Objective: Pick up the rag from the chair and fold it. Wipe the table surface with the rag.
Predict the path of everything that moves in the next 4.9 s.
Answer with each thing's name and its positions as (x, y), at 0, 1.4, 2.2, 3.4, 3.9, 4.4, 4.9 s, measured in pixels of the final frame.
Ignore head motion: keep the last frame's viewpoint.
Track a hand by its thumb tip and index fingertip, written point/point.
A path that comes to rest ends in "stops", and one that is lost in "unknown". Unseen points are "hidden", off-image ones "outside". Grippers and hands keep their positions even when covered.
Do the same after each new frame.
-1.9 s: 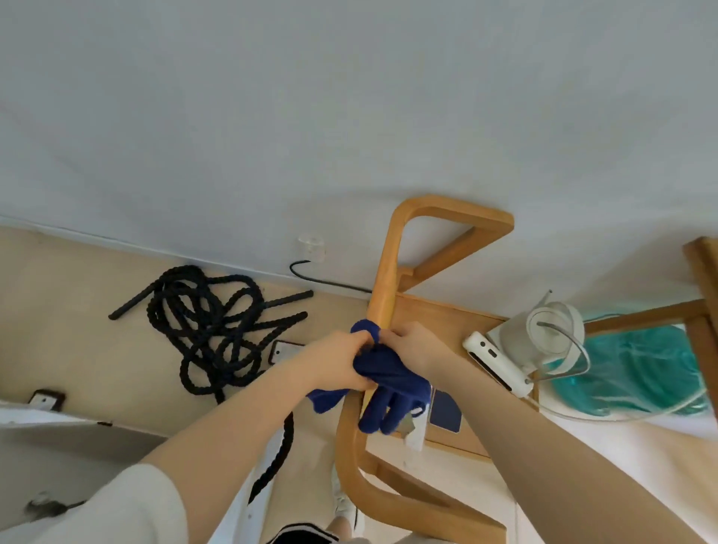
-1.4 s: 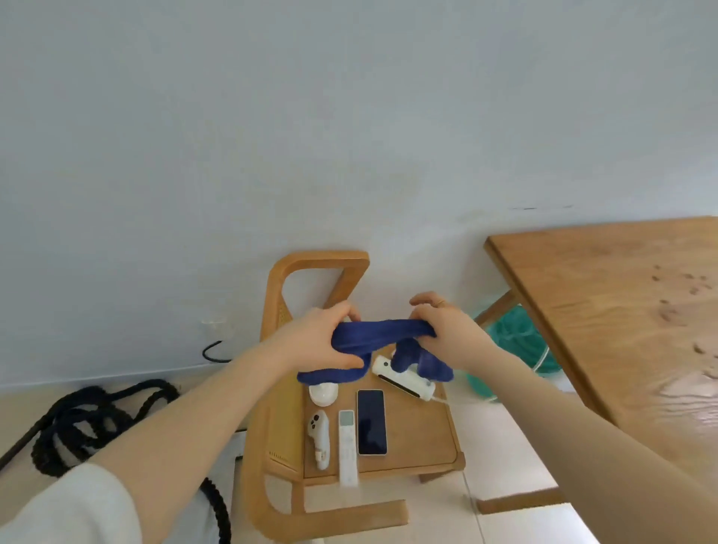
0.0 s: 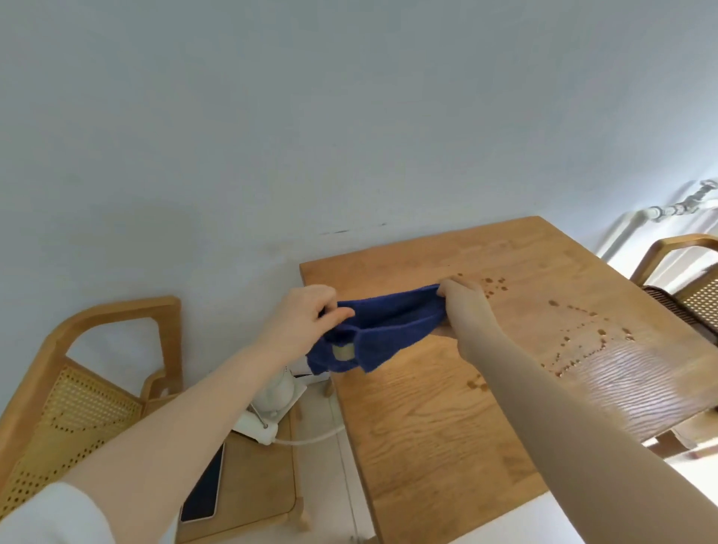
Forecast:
blue cloth rag: (379, 324) (391, 240) (376, 313) (377, 295) (359, 301) (330, 259) (319, 262)
left hand: (351, 310)/(329, 323) (363, 277)/(364, 282) (345, 317)/(343, 312) (341, 323)/(341, 309) (365, 344)/(324, 301) (360, 338)/(322, 292) (359, 338)/(320, 292)
right hand: (440, 295)/(428, 294) (424, 249)/(417, 262) (376, 296)/(378, 308) (367, 324)/(362, 315) (356, 328)/(337, 310) (323, 277)/(311, 264) (312, 269)/(300, 261)

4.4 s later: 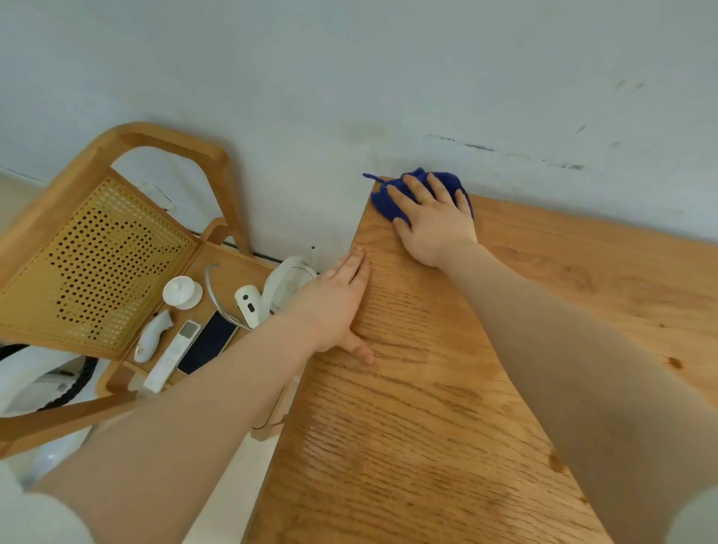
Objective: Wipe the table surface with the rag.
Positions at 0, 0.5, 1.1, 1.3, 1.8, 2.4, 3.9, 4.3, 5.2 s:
blue cloth rag: (417, 194) (399, 189) (438, 203) (439, 253) (474, 248) (518, 263) (569, 248) (580, 234) (632, 317)
left hand: (379, 359)/(370, 247) (378, 357)/(369, 245) (378, 360)/(369, 246) (378, 361)/(369, 245) (375, 358)/(366, 252) (509, 352)/(468, 266) (515, 365)/(464, 267) (514, 366)/(482, 265) (616, 403)/(555, 298)
right hand: (394, 218)/(390, 186) (387, 195)/(381, 171) (418, 218)/(418, 191) (421, 277)/(414, 247) (457, 271)/(446, 239) (505, 289)/(488, 255) (546, 266)/(544, 235) (564, 247)/(558, 220) (634, 345)/(586, 310)

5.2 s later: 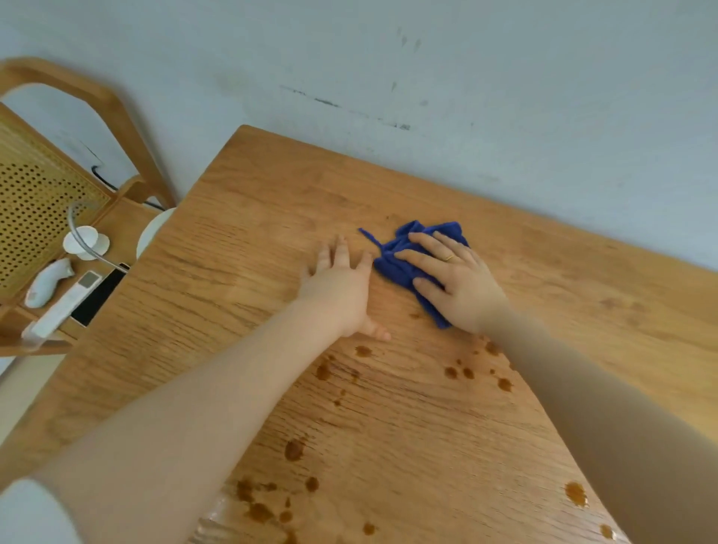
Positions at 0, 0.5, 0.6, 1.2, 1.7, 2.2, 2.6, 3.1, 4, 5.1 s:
blue cloth rag: (422, 258) (441, 255) (449, 231) (456, 227) (439, 263) (459, 272) (499, 256) (542, 250) (579, 255) (599, 273)
left hand: (393, 330)/(367, 240) (392, 336)/(368, 243) (392, 336)/(369, 244) (392, 336)/(370, 242) (394, 333)/(370, 238) (393, 334)/(369, 237) (394, 331)/(379, 245) (511, 394)/(492, 277) (507, 412)/(495, 278) (508, 412)/(495, 277)
right hand: (412, 279)/(395, 254) (432, 277)/(414, 250) (443, 247)/(432, 225) (441, 240)/(438, 213) (432, 277)/(419, 255) (444, 296)/(436, 256) (476, 270)/(471, 241) (523, 262)/(513, 235) (569, 264)/(553, 238) (585, 281)/(576, 253)

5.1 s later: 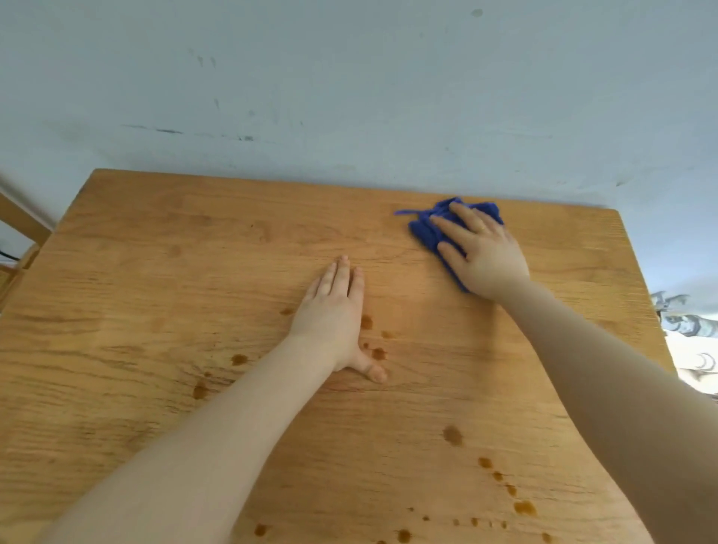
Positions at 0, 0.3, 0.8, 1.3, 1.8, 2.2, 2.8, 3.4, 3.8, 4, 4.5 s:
blue cloth rag: (453, 230) (464, 252) (502, 242) (561, 241) (593, 232) (601, 301) (607, 337) (541, 313) (492, 384) (486, 311) (439, 330)
left hand: (387, 380)/(358, 257) (388, 381)/(359, 259) (447, 362)/(415, 267) (545, 388)/(509, 283) (545, 389)/(510, 284) (542, 385)/(508, 281) (561, 385)/(515, 301) (447, 500)/(385, 358) (447, 489)/(368, 355) (442, 489)/(366, 356) (399, 464)/(354, 350)
right hand: (439, 241)/(435, 217) (451, 270)/(441, 243) (488, 261)/(475, 235) (548, 256)/(534, 231) (582, 242)/(568, 220) (603, 317)/(571, 295) (604, 359)/(568, 328) (526, 332)/(508, 300) (496, 418)/(456, 382) (469, 328)/(454, 297) (420, 348)/(407, 313)

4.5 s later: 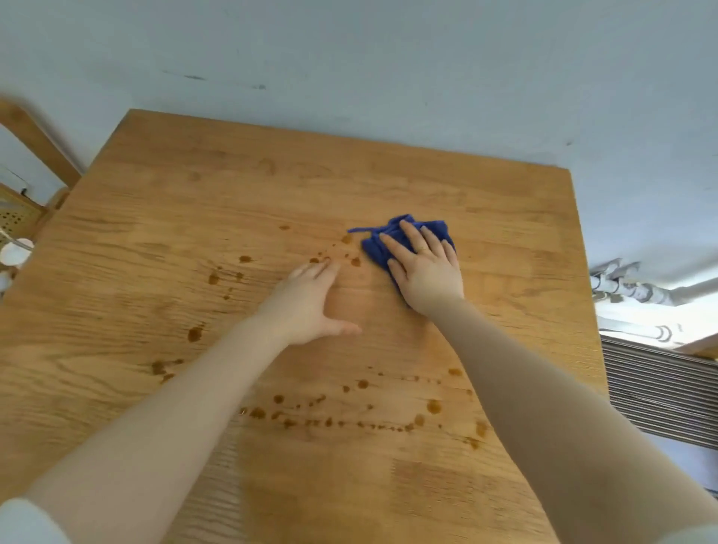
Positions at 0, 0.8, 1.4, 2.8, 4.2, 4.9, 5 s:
blue cloth rag: (406, 247) (338, 255) (318, 259) (285, 196) (190, 242) (173, 204) (167, 196)
left hand: (363, 331)/(337, 253) (297, 310)/(244, 226) (296, 309)/(242, 226) (169, 313)/(173, 223) (148, 316)/(139, 219) (99, 262)/(82, 210) (72, 259)/(50, 214)
right hand: (390, 259)/(382, 234) (327, 277)/(317, 255) (311, 286)/(297, 269) (267, 206)/(266, 187) (177, 266)/(168, 248) (157, 220)/(153, 200) (142, 207)/(146, 183)

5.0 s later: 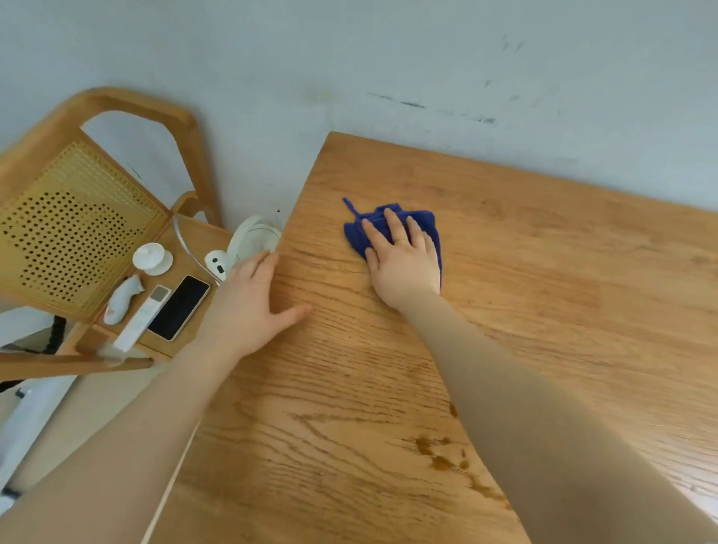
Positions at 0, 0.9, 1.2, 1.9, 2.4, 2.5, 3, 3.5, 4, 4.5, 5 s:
blue cloth rag: (393, 236) (270, 295) (303, 268) (331, 381) (371, 363) (373, 356) (366, 347) (418, 359) (449, 372) (477, 372) (509, 333)
left hand: (315, 304)/(281, 247) (214, 302)/(233, 266) (214, 316)/(247, 270) (283, 362)/(303, 290) (313, 415)/(326, 301) (314, 411)/(326, 299) (344, 374)/(329, 297) (380, 430)/(360, 328) (412, 445)/(383, 325) (414, 449)/(384, 324) (412, 451)/(384, 327)
right hand: (368, 245)/(367, 218) (256, 325)/(252, 306) (276, 286)/(277, 262) (312, 420)/(304, 381) (343, 392)/(348, 351) (350, 385)/(354, 344) (348, 385)/(332, 348) (401, 397)/(385, 365) (433, 397)/(417, 356) (458, 394)/(449, 358) (485, 343)/(482, 308)

